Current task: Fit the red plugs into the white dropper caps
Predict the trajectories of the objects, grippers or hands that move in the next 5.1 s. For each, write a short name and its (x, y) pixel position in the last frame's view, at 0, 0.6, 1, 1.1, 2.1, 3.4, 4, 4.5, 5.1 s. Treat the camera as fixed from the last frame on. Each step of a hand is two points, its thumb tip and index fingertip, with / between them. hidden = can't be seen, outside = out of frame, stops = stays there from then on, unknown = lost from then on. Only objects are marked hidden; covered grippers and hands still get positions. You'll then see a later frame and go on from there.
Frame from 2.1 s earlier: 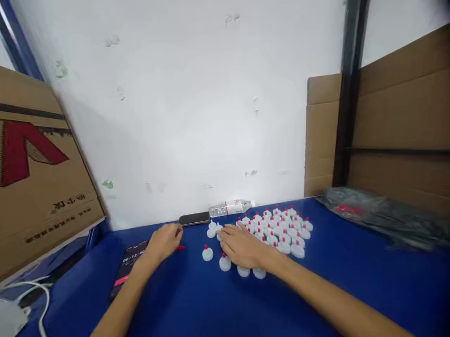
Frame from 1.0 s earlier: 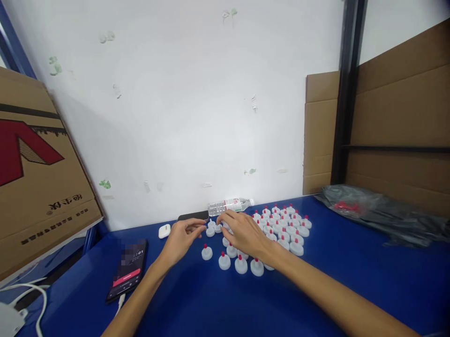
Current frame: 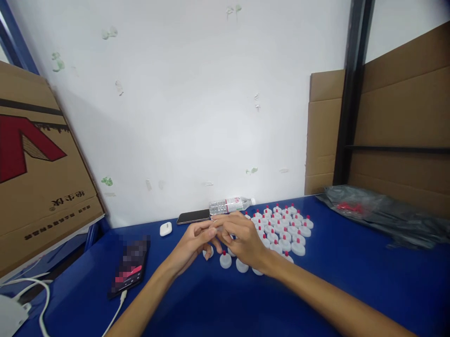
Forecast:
white dropper cap: hidden (208, 224) (197, 229) (198, 231) (199, 246) stops
left hand: (219, 230)/(228, 226) (215, 224)/(217, 218) (209, 227)/(203, 228) (210, 228)/(204, 230) (182, 239)/(177, 242) (188, 247)/(183, 244) (202, 221)/(201, 224) (211, 226)/(212, 226) (209, 232)/(221, 228)
right hand: (220, 229)/(229, 245) (216, 229)/(218, 234) (230, 220)/(229, 228) (228, 222)/(228, 229) (224, 223)/(223, 226) (215, 230)/(214, 231) (218, 231)/(215, 233) (217, 234)/(211, 235) (216, 238)/(202, 239)

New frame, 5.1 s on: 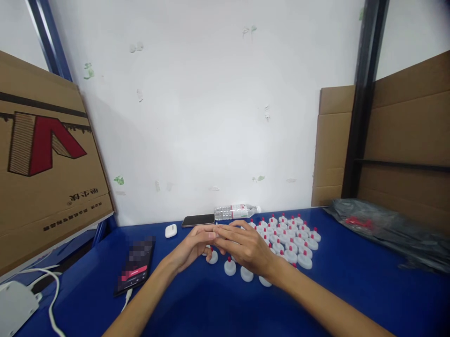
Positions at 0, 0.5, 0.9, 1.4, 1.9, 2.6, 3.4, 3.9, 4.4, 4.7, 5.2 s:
white dropper cap: (219, 230) (218, 230) (219, 236) (221, 244) (222, 251) (222, 251) (222, 251) (222, 251) hidden hidden hidden
white dropper cap: hidden hidden hidden hidden hidden hidden (214, 225) (211, 228) (218, 245) stops
left hand: (219, 235)/(231, 233) (210, 221)/(218, 225) (194, 234)/(182, 248) (191, 247)/(188, 254) (194, 230)/(195, 236) (207, 224)/(210, 223) (215, 229)/(219, 221) (215, 230)/(220, 227) (200, 235)/(204, 234) (191, 245)/(197, 244) (193, 238)/(200, 235)
right hand: (226, 243)/(212, 242) (222, 243)/(212, 237) (220, 248)/(223, 258) (219, 246)/(220, 251) (214, 236)/(211, 238) (211, 241)/(209, 240) (220, 234)/(212, 236) (215, 233)/(213, 235) (221, 231)/(220, 232) (226, 223)/(225, 224) (224, 230)/(224, 233)

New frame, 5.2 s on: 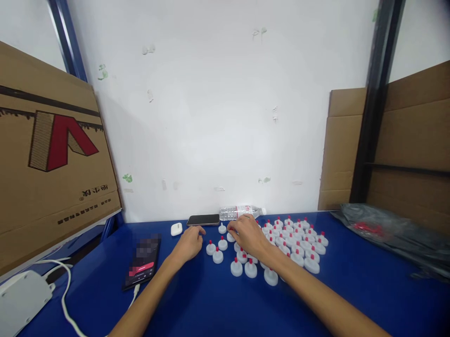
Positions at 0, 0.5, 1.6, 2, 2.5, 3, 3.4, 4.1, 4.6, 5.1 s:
white dropper cap: (222, 229) hidden hidden (220, 233) (211, 236) (205, 237) (210, 240) hidden hidden hidden
left hand: (198, 237)/(205, 234) (203, 224)/(210, 224) (222, 225)/(221, 221) (221, 229)/(229, 232) (221, 228)/(226, 227) (209, 229)/(211, 234) (212, 231)/(216, 240) (216, 232)/(219, 239) (215, 230)/(220, 234) (220, 227)/(228, 226)
right hand: (230, 230)/(229, 233) (216, 229)/(218, 236) (225, 240)/(224, 237) (223, 238)/(222, 240) (222, 237)/(219, 235) (295, 194)/(293, 203) (309, 201)/(295, 209) (250, 248)/(242, 244) (253, 254)/(249, 253) (281, 206)/(276, 212)

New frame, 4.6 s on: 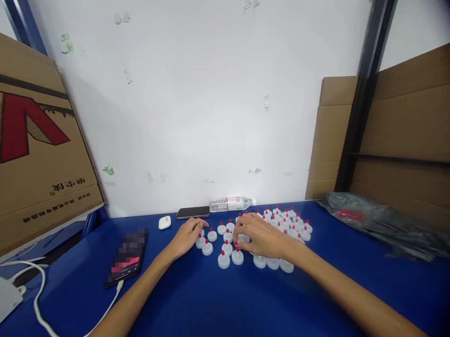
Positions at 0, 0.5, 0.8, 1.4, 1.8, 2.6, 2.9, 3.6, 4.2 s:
white dropper cap: (224, 260) (224, 260) (224, 260) (221, 264) (215, 271) stops
white dropper cap: (238, 256) (238, 256) (238, 256) (237, 264) (235, 274) stops
white dropper cap: (259, 261) (259, 261) (259, 261) (258, 270) (258, 286) stops
left hand: (203, 222)/(209, 226) (208, 220)/(216, 218) (215, 224)/(219, 218) (217, 226)/(217, 216) (218, 225)/(218, 215) (197, 230)/(205, 221) (197, 229)/(202, 220) stops
right hand: (240, 245)/(236, 244) (269, 196)/(264, 203) (291, 194)/(277, 199) (261, 201)/(249, 208) (254, 205)/(244, 208) (266, 215)/(265, 209) stops

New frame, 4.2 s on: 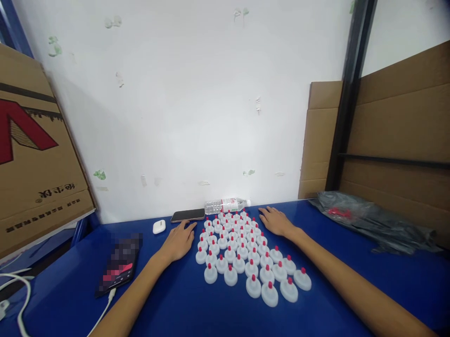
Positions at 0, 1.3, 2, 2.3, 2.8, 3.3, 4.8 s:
white dropper cap: (253, 287) (253, 287) (253, 287) (253, 287) (256, 277) hidden hidden
left hand: (192, 231)/(196, 223) (193, 231)/(195, 223) (206, 235)/(191, 247) (207, 238)/(199, 252) (189, 222)/(181, 237) (194, 224)/(185, 238) (183, 229)/(179, 235)

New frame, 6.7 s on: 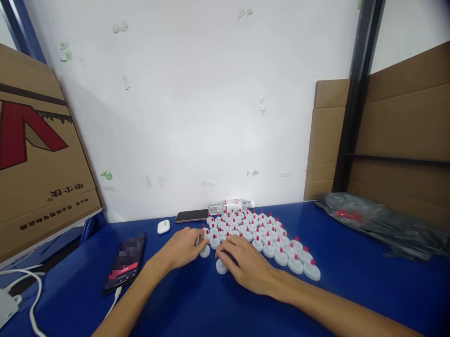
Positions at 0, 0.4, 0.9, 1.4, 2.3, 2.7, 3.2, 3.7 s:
white dropper cap: (205, 250) (219, 240) (225, 245) (237, 238) (234, 261) stops
left hand: (210, 239)/(201, 249) (217, 227)/(214, 239) (225, 236)/(217, 250) (189, 233)/(182, 240) (192, 240)/(189, 246) (195, 228)/(192, 236) (223, 236)/(219, 250) (225, 232)/(222, 250)
right hand: (223, 254)/(219, 260) (218, 253)/(219, 239) (224, 252)/(220, 244) (234, 240)/(229, 234) (228, 246)/(229, 246) (233, 243)/(224, 243) (226, 255)/(221, 254) (226, 250)/(229, 251)

